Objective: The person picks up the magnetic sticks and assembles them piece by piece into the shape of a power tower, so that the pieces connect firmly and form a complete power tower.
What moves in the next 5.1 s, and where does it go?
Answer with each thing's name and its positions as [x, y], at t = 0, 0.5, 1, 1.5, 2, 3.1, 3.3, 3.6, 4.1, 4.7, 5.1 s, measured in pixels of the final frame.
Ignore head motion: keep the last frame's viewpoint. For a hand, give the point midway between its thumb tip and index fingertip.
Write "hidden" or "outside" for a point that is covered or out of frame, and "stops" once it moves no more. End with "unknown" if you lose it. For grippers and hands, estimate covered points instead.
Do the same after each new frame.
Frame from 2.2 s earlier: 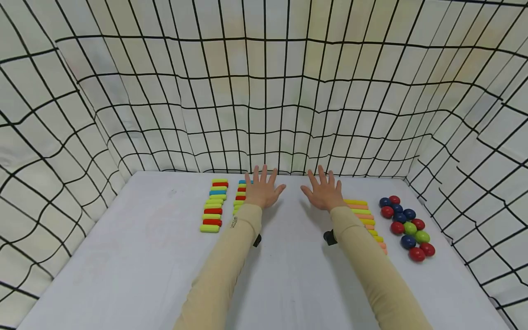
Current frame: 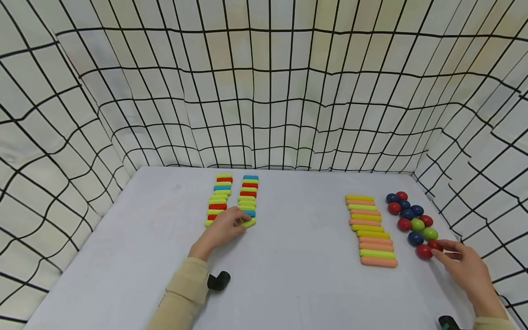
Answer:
short lime-green magnetic stick: [249, 223] [252, 225] [267, 216] [280, 209] [297, 216] [301, 240] [303, 243] [298, 236] [290, 228] stops
red magnetic ball: [424, 252] [420, 251] [417, 251] [400, 231] [322, 218] [299, 222] [296, 225] [285, 224] [276, 226] stops
left hand: [239, 225] [242, 225] [257, 215] [269, 209] [283, 215] [288, 218] [288, 223] [278, 224] [273, 229] stops
right hand: [424, 242] [415, 245] [409, 249] [390, 230] [313, 217] [292, 218] [292, 223] [316, 221] [411, 224] [421, 241] [422, 240]

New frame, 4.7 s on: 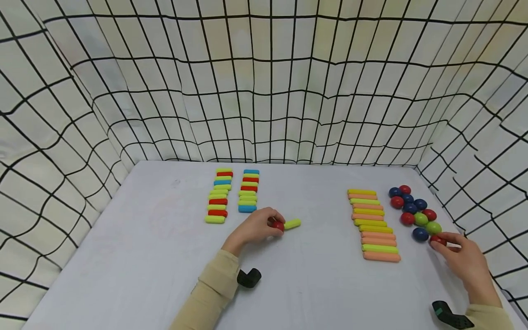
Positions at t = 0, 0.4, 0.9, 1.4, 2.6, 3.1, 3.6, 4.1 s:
short lime-green magnetic stick: [292, 225] [292, 223] [296, 219] [303, 224] [310, 214] [310, 213] [302, 215] [294, 214]
red magnetic ball: [279, 225] [278, 225] [282, 222] [286, 226] [298, 209] [297, 206] [291, 208] [283, 207]
red magnetic ball: [437, 240] [435, 238] [365, 216] [320, 221] hidden hidden hidden hidden
short light-blue magnetic stick: [248, 208] [248, 208] [248, 208] [248, 208] [248, 207] [250, 210] [259, 214] [274, 215]
left hand: [273, 227] [272, 226] [275, 222] [281, 225] [247, 204] [240, 210] [248, 216] [261, 217]
right hand: [424, 235] [425, 234] [352, 212] [308, 220] [304, 217] [303, 216] [295, 219] [288, 218]

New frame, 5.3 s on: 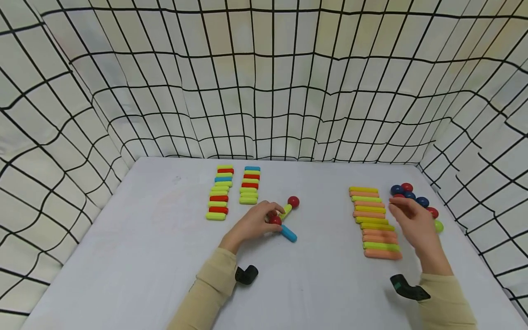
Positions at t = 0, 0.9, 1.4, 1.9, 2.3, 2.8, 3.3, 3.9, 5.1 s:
short lime-green magnetic stick: [285, 212] [286, 209] [286, 208] [289, 210] [290, 212] [293, 214] [298, 221] [310, 210] [300, 227]
red magnetic ball: [276, 220] [277, 223] [277, 221] [280, 222] [280, 223] [279, 224] [284, 225] [302, 200] hidden
red magnetic ball: [294, 202] [292, 200] [292, 198] [296, 202] [299, 204] [303, 208] [313, 218] [321, 226] [284, 232]
short light-blue magnetic stick: [289, 234] [291, 233] [292, 231] [293, 233] [292, 235] [292, 233] [293, 239] [293, 210] [301, 211]
dark blue magnetic ball: hidden [421, 232] [355, 222] [310, 237] [307, 239] [303, 245] [304, 254] [283, 220] [288, 208]
short lime-green magnetic stick: [248, 201] [248, 201] [248, 201] [248, 201] [248, 201] [248, 201] [248, 201] [249, 201] [277, 215]
left hand: [272, 221] [274, 227] [276, 226] [277, 225] [280, 232] [280, 231] [271, 217] [240, 204] [264, 215]
right hand: [377, 202] [409, 226] [341, 219] [297, 235] [295, 236] [294, 234] [293, 221] [303, 214] [297, 216]

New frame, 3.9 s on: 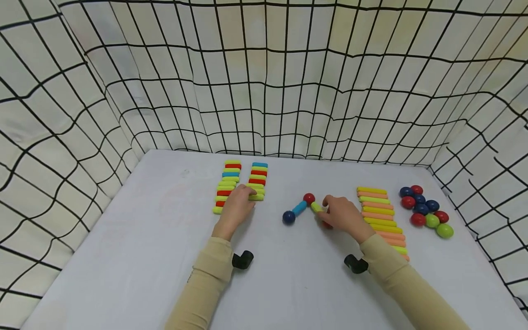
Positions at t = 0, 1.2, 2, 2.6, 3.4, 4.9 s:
short lime-green magnetic stick: [317, 208] [306, 225] [298, 227] stops
red magnetic ball: [309, 198] hidden [314, 228] [316, 226] [315, 229] [319, 231]
red magnetic ball: [328, 225] [290, 230] [283, 226] stops
short light-blue magnetic stick: [299, 208] [307, 209] [313, 207] [312, 206] hidden [310, 217]
dark blue magnetic ball: [289, 217] [295, 206] [303, 203] stops
short lime-green magnetic stick: [257, 197] [284, 212] [293, 209] [289, 211] [296, 212] [296, 214]
left hand: [246, 200] [270, 212] [277, 225] [275, 219] [276, 223] [281, 223]
right hand: [309, 212] [303, 214] [305, 208] [303, 206] [291, 206] [304, 219]

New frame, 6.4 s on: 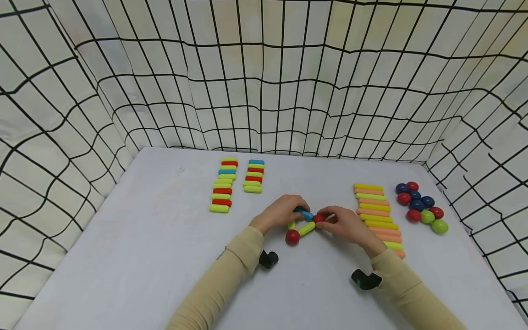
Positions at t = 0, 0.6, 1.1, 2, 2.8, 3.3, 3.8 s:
short lime-green magnetic stick: [306, 228] [306, 230] [310, 219] [305, 222] [296, 201] [298, 195] [298, 196]
red magnetic ball: [318, 219] [319, 219] [319, 222] [320, 227] [299, 216] [285, 203] [285, 203]
red magnetic ball: [292, 237] [291, 237] [296, 222] [288, 218] [294, 190] [309, 190] [309, 190]
short light-blue magnetic stick: [307, 215] [307, 216] [313, 204] [314, 212] [311, 208] [300, 210] [300, 210]
dark blue magnetic ball: [299, 210] [298, 210] [301, 195] [309, 198] [312, 209] [314, 215] [314, 217]
short lime-green magnetic stick: [291, 225] [291, 225] [299, 207] [300, 208] [308, 196] [311, 201] [311, 204]
short lime-green magnetic stick: [252, 190] [252, 190] [255, 189] [287, 206] [296, 179] [313, 179] [312, 180]
short lime-green magnetic stick: [252, 184] [252, 184] [252, 184] [252, 184] [255, 185] [258, 191] [281, 190]
left hand: [296, 213] [296, 213] [249, 189] [278, 206] [251, 187] [247, 192] [271, 193]
right hand: [306, 220] [303, 220] [309, 212] [303, 198] [309, 199] [308, 198] [299, 192]

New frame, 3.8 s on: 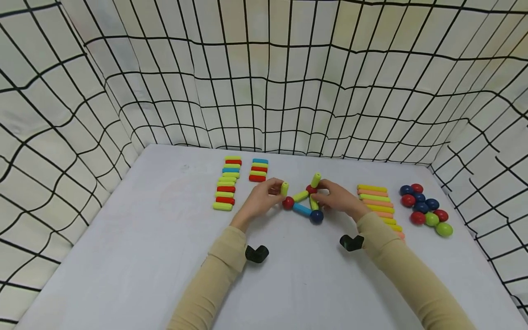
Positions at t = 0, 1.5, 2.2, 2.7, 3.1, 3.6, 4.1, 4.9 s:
short lime-green magnetic stick: [301, 195] [314, 190] [310, 191] [309, 192] [309, 192] [306, 198] [306, 199] [306, 213]
red magnetic ball: [288, 203] [299, 187] [297, 185] [297, 185] [297, 186] [294, 195] [292, 201] [298, 234]
red magnetic ball: [312, 190] hidden hidden hidden hidden [322, 198] [321, 199] [309, 206]
short light-blue magnetic stick: [303, 210] [304, 199] hidden hidden [296, 196] [298, 208] [299, 212] [315, 233]
dark blue magnetic ball: [317, 217] [309, 211] [297, 210] [298, 211] [297, 211] [307, 222] [310, 225] [332, 232]
short lime-green magnetic stick: [314, 204] [320, 202] [310, 204] [311, 204] [310, 204] [317, 210] [318, 209] [320, 219]
short lime-green magnetic stick: [316, 180] [333, 183] [329, 189] [329, 189] [328, 190] [326, 191] [325, 191] [313, 197]
short lime-green magnetic stick: [285, 190] [301, 176] [299, 175] [299, 175] [298, 176] [293, 186] [294, 191] [302, 223]
short red magnetic stick: [257, 179] [261, 179] [298, 193] [301, 199] [300, 200] [309, 211] [313, 214] [335, 223]
left hand: [274, 192] [251, 179] [285, 197] [290, 203] [283, 190] [284, 190] [284, 194] [285, 224]
right hand: [302, 191] [317, 191] [312, 197] [312, 197] [309, 196] [306, 197] [305, 196] [432, 204]

